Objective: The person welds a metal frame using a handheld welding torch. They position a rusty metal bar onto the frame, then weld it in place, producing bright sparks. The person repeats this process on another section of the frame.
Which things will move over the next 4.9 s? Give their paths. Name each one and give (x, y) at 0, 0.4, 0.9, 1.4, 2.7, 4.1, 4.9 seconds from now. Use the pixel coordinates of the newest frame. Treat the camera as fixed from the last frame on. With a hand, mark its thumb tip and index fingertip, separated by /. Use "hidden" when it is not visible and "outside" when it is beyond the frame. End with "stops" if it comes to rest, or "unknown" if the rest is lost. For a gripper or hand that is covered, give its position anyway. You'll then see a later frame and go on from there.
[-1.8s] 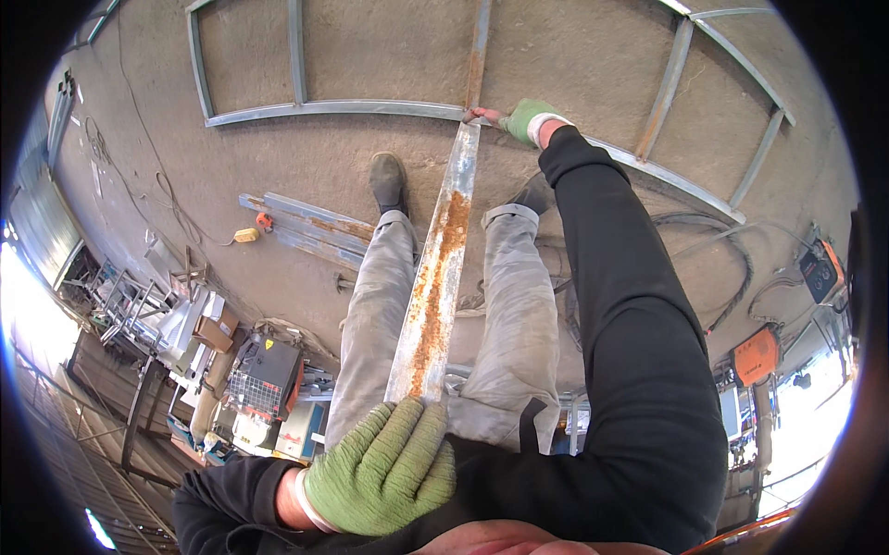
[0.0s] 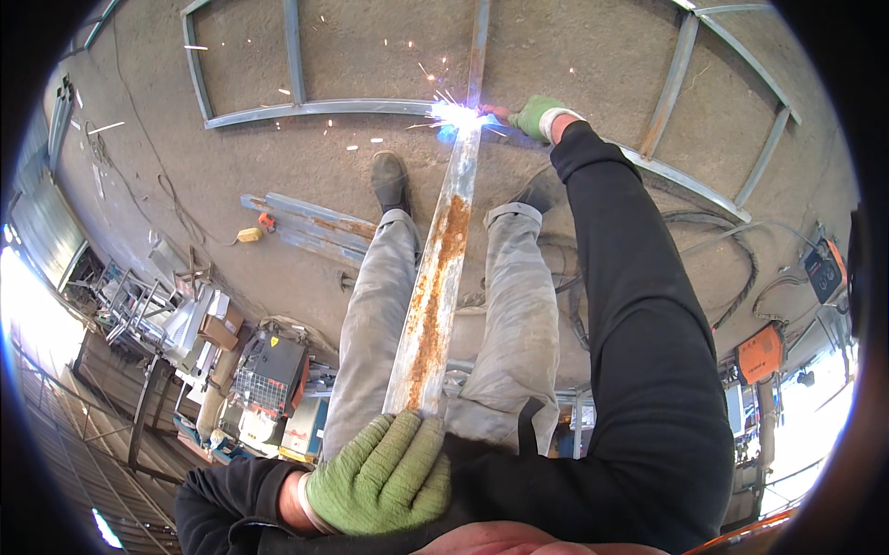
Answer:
red welding torch: (499, 114) (500, 113) (498, 113) (504, 118) (504, 115) (509, 120) (626, 282)
rusty square metal bar: (438, 277) (438, 277) (439, 278) (440, 278) (439, 278) (442, 278) (446, 319)
left hand: (429, 475)/(434, 461) (429, 475)/(434, 461) (428, 473)/(435, 460) (428, 471)/(437, 461) (424, 466)/(435, 458) (422, 459)/(434, 457) (416, 427)/(432, 419)
right hand: (492, 113)/(530, 116) (486, 112)/(525, 123) (492, 113)/(528, 131) (490, 112)/(532, 125) (497, 112)/(530, 118) (497, 114)/(531, 115) (631, 287)/(612, 290)

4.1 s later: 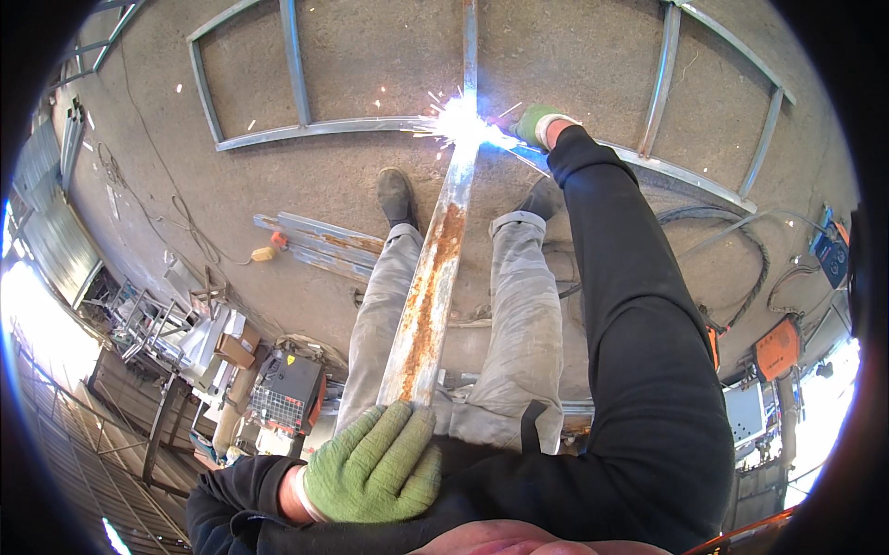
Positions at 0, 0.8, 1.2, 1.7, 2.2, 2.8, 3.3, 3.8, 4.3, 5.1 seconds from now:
red welding torch: (506, 129) (633, 282) (618, 349) (589, 413) (542, 424) (560, 428) (450, 422) (496, 470) (439, 390) (465, 389)
rusty square metal bar: (435, 277) (436, 306) (438, 337) (432, 314) stops
left hand: (420, 457)/(430, 453) (414, 425)/(427, 414) (411, 427)/(407, 394) (403, 387)/(398, 363) (239, 306)/(232, 276) (262, 291)/(261, 246) (182, 225)/(182, 195) (211, 249)/(215, 205) (171, 263)/(172, 231) (169, 239)/(176, 204)
right hand: (493, 124)/(527, 123) (638, 287)/(619, 292) (620, 361)/(607, 350) (587, 427)/(578, 410) (531, 440)/(524, 425) (553, 439)/(539, 413) (440, 431)/(415, 409) (474, 472)/(471, 451) (422, 394)/(420, 376) (454, 389)/(427, 364)

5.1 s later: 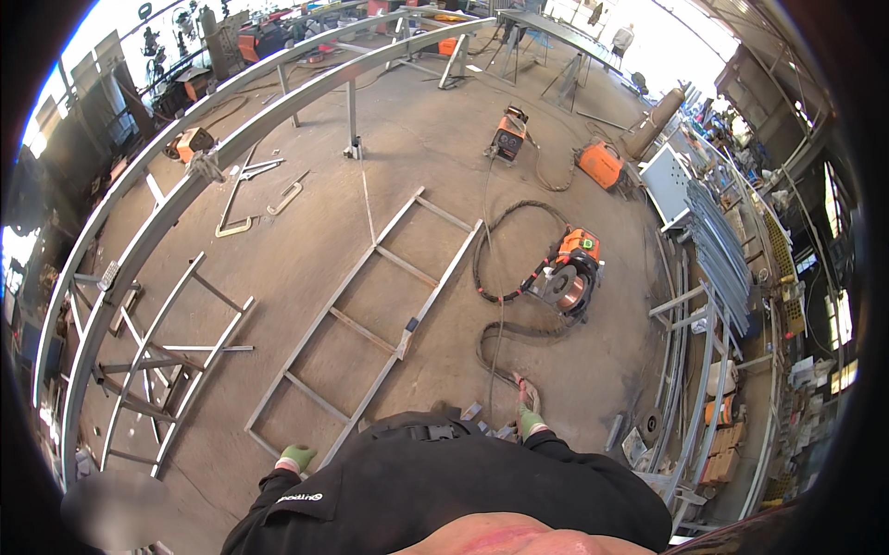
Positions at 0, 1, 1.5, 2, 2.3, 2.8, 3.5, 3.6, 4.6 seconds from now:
red welding torch: (525, 394) (511, 382) (524, 389) (523, 382) (529, 394) (525, 455) (519, 474) (522, 475) (555, 481)
left hand: (318, 455)/(312, 448) (305, 474)/(298, 474) (315, 453)/(307, 452) (314, 465)/(306, 464) (312, 451)/(303, 447) (296, 417)/(289, 414) (343, 371)/(337, 362) (350, 363)/(343, 354) (396, 335)/(387, 330)
right hand: (518, 397)/(506, 419) (510, 382)/(504, 409) (523, 391)/(511, 413) (531, 382)/(514, 388) (528, 398)/(515, 416) (522, 460)/(503, 469) (514, 477)/(495, 484) (517, 475)/(498, 483) (555, 481)/(537, 489)

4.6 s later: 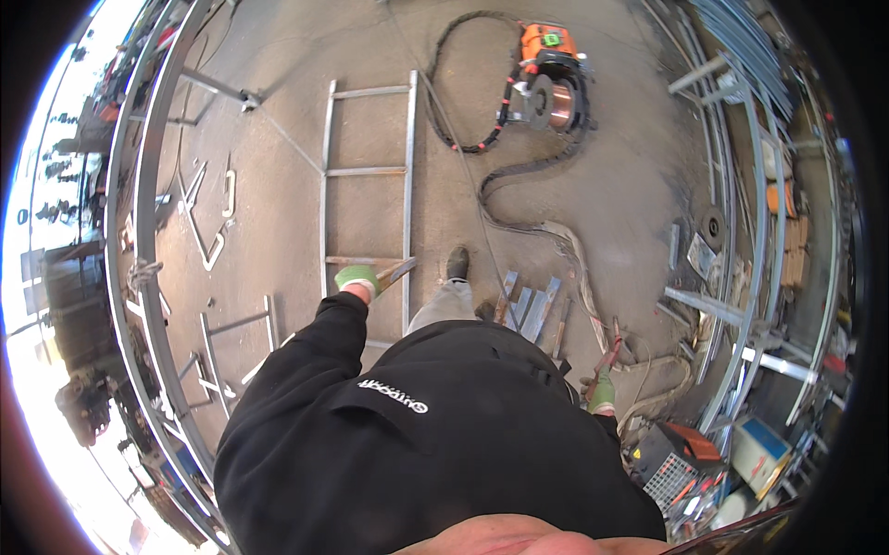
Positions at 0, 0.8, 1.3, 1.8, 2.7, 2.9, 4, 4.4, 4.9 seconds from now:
red welding torch: (610, 358) (617, 314) (618, 310) (615, 303) (596, 290) (600, 291) (597, 310) (590, 357) (578, 350)
left hand: (375, 281)/(367, 277) (385, 298)/(382, 295) (388, 294)/(385, 294) (383, 294)/(382, 291) (381, 288)/(381, 288) (382, 288)/(381, 289) (386, 334)/(375, 326) (386, 391)/(377, 384) (380, 403)/(377, 398)
right hand: (608, 363)/(594, 367) (614, 324)/(607, 331) (616, 323)/(607, 337) (613, 314)/(609, 324) (597, 296)/(592, 325) (598, 301)/(594, 329) (590, 342)/(597, 317) (579, 366)/(578, 360) (572, 368)/(568, 367)

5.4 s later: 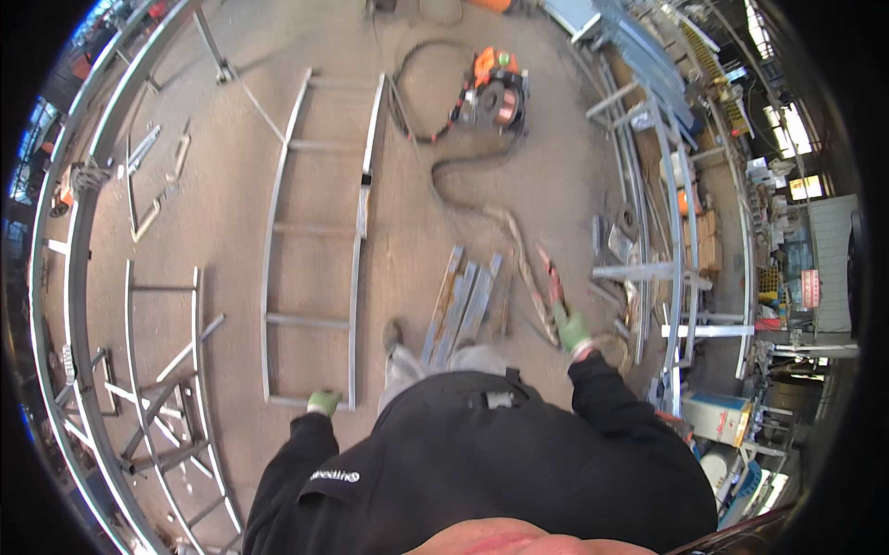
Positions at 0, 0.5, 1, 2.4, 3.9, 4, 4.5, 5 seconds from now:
red welding torch: (556, 291) (547, 307) (558, 308) (582, 342) (544, 117) (540, 93) outside (366, 67)
rusty square metal bar: (442, 305) (442, 305) (442, 305) (436, 304) (222, 382) (213, 385) (184, 314) (209, 216)
left hand: (340, 394)/(334, 394) (348, 385)/(338, 382) (381, 364)/(368, 359) (454, 292)/(452, 291) (208, 402)/(204, 412) (195, 396)/(190, 408) (159, 309)/(152, 319) (196, 209)/(191, 213)
right hand: (555, 303)/(551, 313) (544, 325)/(541, 328) (558, 321)/(546, 330) (589, 336)/(576, 336) (543, 131)/(534, 147) (541, 105)/(529, 120) outside (372, 58)/(358, 70)

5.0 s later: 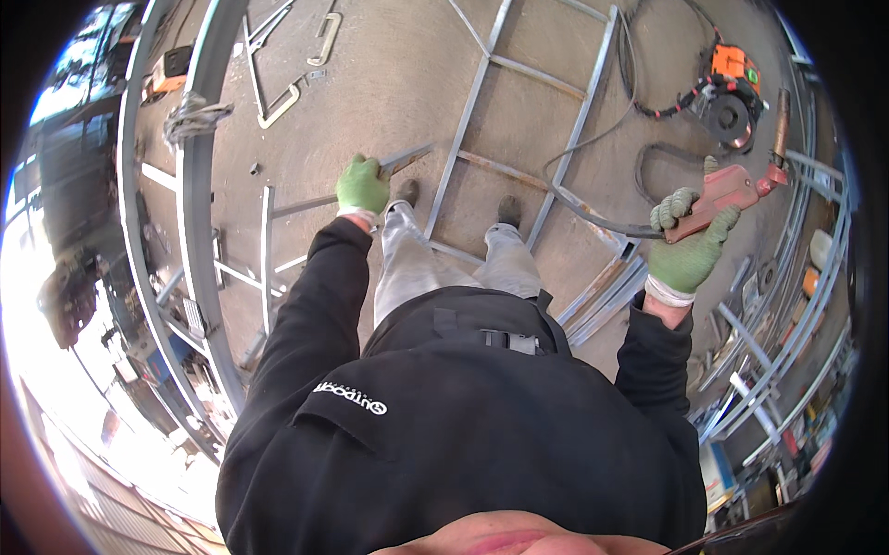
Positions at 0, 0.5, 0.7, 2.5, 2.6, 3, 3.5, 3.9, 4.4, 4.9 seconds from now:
red welding torch: (720, 197) (609, 265) (587, 270) (495, 208) stops
rusty square metal bar: (394, 162) (391, 139) (394, 145) (408, 134) (410, 130) (410, 133) (413, 131) (416, 128) stops
left hand: (386, 171)/(377, 173) (419, 146)/(404, 144) (421, 152)/(403, 149) (426, 147)/(425, 141) (428, 144)/(426, 139) (426, 145)/(423, 142) (428, 146)/(422, 137) (428, 143)/(422, 129) stops
right hand: (738, 215)/(702, 168) (618, 279)/(593, 252) (589, 285)/(564, 265) (500, 213)/(488, 217) (499, 210)/(486, 214) (498, 212)/(486, 215) (500, 214)/(485, 219) (496, 213)/(486, 213) stops

